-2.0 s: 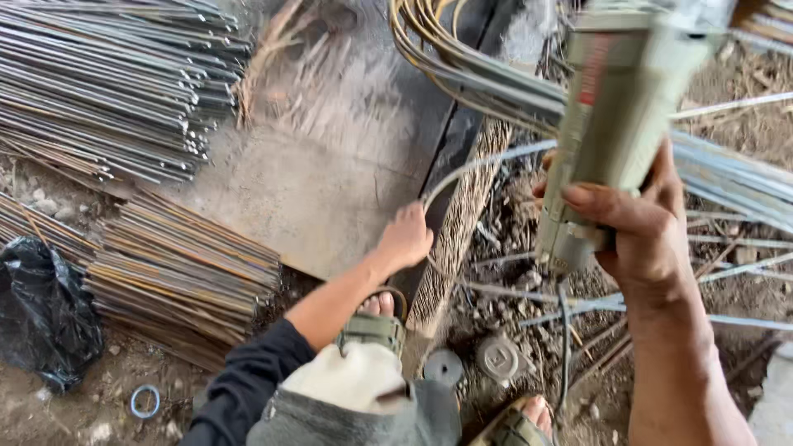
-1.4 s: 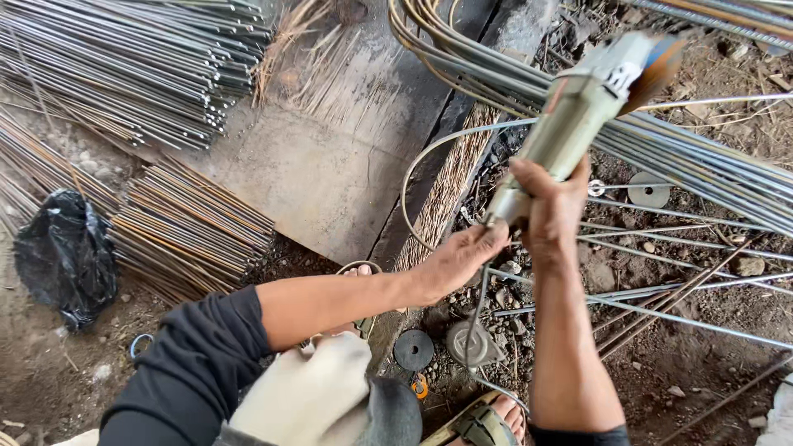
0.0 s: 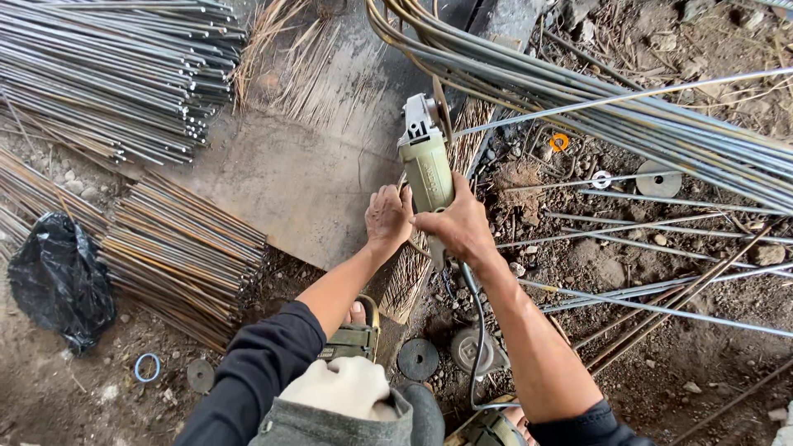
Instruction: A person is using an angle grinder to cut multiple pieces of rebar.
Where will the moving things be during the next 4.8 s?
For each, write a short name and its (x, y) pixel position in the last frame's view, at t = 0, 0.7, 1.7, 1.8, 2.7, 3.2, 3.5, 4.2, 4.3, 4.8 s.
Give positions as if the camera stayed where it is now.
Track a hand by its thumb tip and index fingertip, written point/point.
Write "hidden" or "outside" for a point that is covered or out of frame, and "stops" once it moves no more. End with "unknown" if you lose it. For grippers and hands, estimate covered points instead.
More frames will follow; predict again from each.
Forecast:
long thin rebar rod: (527, 282) (526, 284) (534, 284) (535, 284) (546, 289) (549, 291) stops
left hand: (407, 189)/(398, 201) (405, 221)/(398, 223) (404, 224)/(400, 214) stops
right hand: (409, 223)/(446, 176) (403, 236)/(435, 185) (405, 229)/(435, 181) stops

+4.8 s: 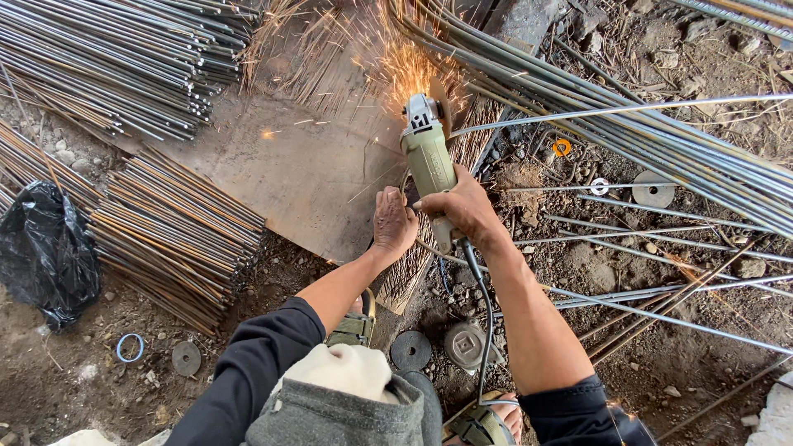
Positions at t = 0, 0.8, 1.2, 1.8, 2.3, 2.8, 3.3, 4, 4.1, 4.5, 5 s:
green angle grinder: (428, 159) (428, 158) (428, 157) (426, 155) (425, 153) (424, 153) (423, 152) (427, 150) (436, 138) (535, 114) (557, 134)
long thin rebar rod: (548, 287) (545, 284) (545, 282) (542, 279) (542, 278) (542, 277) (542, 276) (544, 271) (559, 272) (485, 252) (479, 244)
left hand: (404, 213)/(403, 207) (402, 211)/(402, 207) (404, 211)/(403, 206) (404, 209)/(403, 204) (405, 211)/(403, 203) (406, 211)/(403, 202) (405, 209)/(403, 203) (411, 207)/(402, 202) (409, 200)/(396, 188) (388, 175)/(397, 155) (416, 163)/(405, 145)
right hand: (414, 210)/(439, 169) (410, 210)/(433, 172) (408, 208)/(433, 171) (407, 206)/(433, 165) (409, 206)/(432, 168) (407, 204)/(432, 165) (404, 206)/(430, 165) (411, 211)/(440, 162) (415, 209)/(440, 159) (485, 173)/(526, 123) (517, 187)/(544, 142)

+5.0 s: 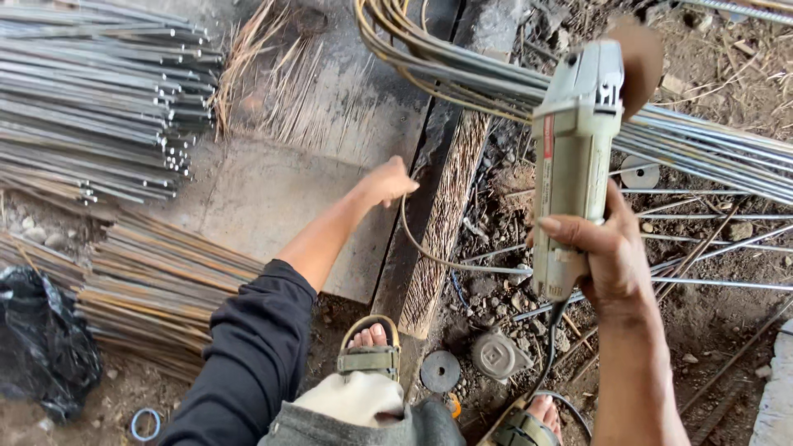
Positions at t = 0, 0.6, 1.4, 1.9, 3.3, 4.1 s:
green angle grinder: (576, 167) (518, 220) (409, 234) (402, 231) stops
long thin rebar rod: (502, 270) (583, 240) (571, 241) stops
left hand: (414, 189)/(398, 172) (425, 142)/(422, 154) (372, 228)/(386, 246) (388, 251)/(391, 235) (385, 265)/(387, 232) (384, 264)/(386, 232)
right hand: (550, 228)/(558, 171) (477, 256)/(501, 237) (369, 268)/(424, 244) (375, 262)/(414, 242) (369, 254)/(409, 240) (371, 261)/(404, 241)

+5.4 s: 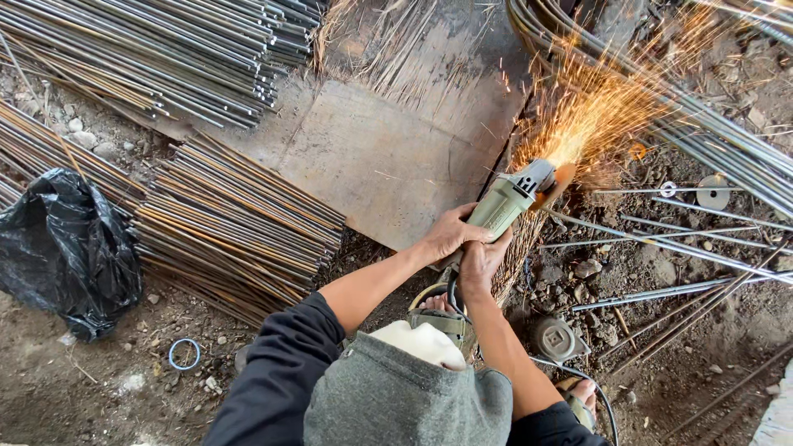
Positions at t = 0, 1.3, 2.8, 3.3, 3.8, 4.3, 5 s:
green angle grinder: (502, 207) (501, 207) (571, 192) (700, 209) outside (792, 351) (781, 342)
left hand: (500, 238)/(492, 207) (500, 235)/(491, 207) (513, 251)/(511, 206) (590, 279)/(601, 248) (539, 289)/(533, 270) (525, 278)/(521, 264) (583, 297)/(573, 287)
right hand: (467, 230)/(500, 217) (464, 225)/(501, 212) (513, 215)/(569, 210) (641, 222)/(669, 217) (751, 324)/outside (728, 343)/(792, 376) (726, 334)/(783, 370)

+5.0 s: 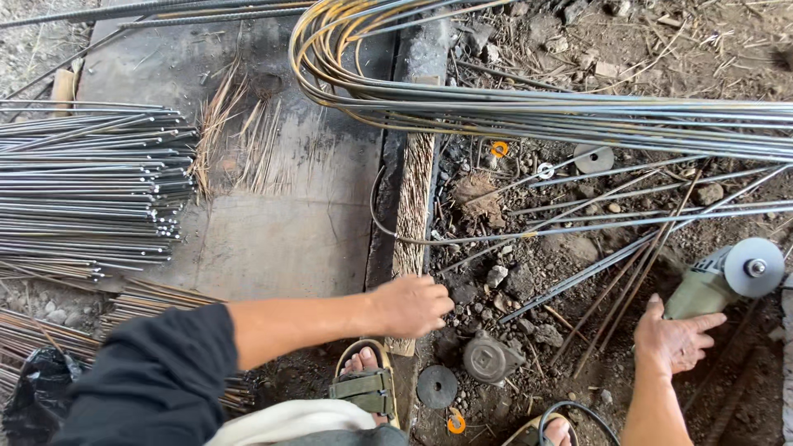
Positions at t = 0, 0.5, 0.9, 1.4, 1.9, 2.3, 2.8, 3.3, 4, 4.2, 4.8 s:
green angle grinder: (706, 291) (703, 293) (701, 293) (698, 289) (678, 308) stops
long thin rebar rod: (638, 222) (624, 224) (620, 229) (483, 186) (421, 208) (416, 192) (399, 178) stops
tape measure with yellow blade: (487, 359) (487, 359) (487, 359) (487, 359) (487, 359) (478, 359) (442, 310) (374, 294) (446, 301) (453, 294) (475, 271)
left hand: (444, 324)/(438, 315) (492, 249)/(498, 224) (506, 242)/(507, 258) (207, 218)/(205, 220) (394, 223)/(384, 214) (343, 204)/(334, 207) (340, 302)/(347, 289) (343, 275)/(364, 273) (203, 267)/(220, 262) (120, 281)/(132, 271) (106, 240)/(116, 234)
right hand: (659, 299)/(728, 320) (659, 301)/(725, 322) (658, 301)/(725, 322) (654, 299)/(721, 318) (502, 285)/(526, 258) (454, 378)/(465, 335) (424, 308)/(444, 285) (360, 323)/(398, 278) (435, 331)/(411, 287) (548, 260)/(519, 240) (439, 296)/(423, 261)

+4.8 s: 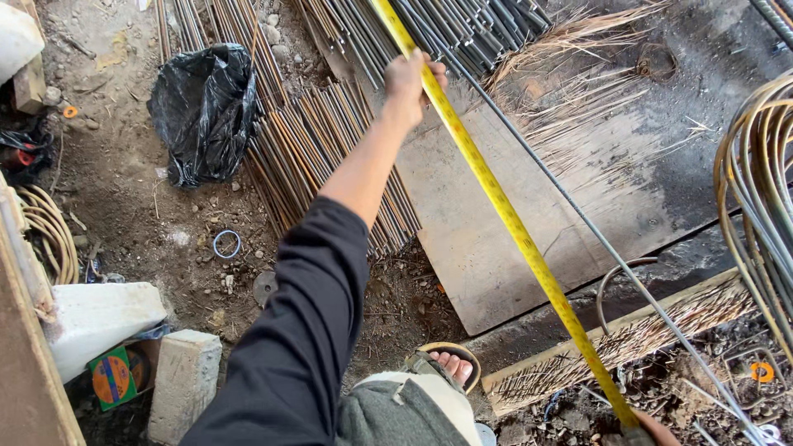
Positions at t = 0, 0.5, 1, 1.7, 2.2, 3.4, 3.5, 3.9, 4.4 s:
tape measure with yellow blade: (638, 439) (615, 372) (620, 372) (708, 430) outside outside outside outside outside
left hand: (419, 51)/(430, 56) (421, 58)/(418, 56) (422, 66)/(417, 66) (533, 176)/(538, 191) (580, 188)/(585, 198) (468, 71)/(479, 83) (492, 100)/(510, 112) (562, 185)/(566, 193) (525, 97)/(531, 102)
right hand: (603, 432)/(606, 375) (599, 383)/(598, 337) (603, 386)/(596, 347) unknown

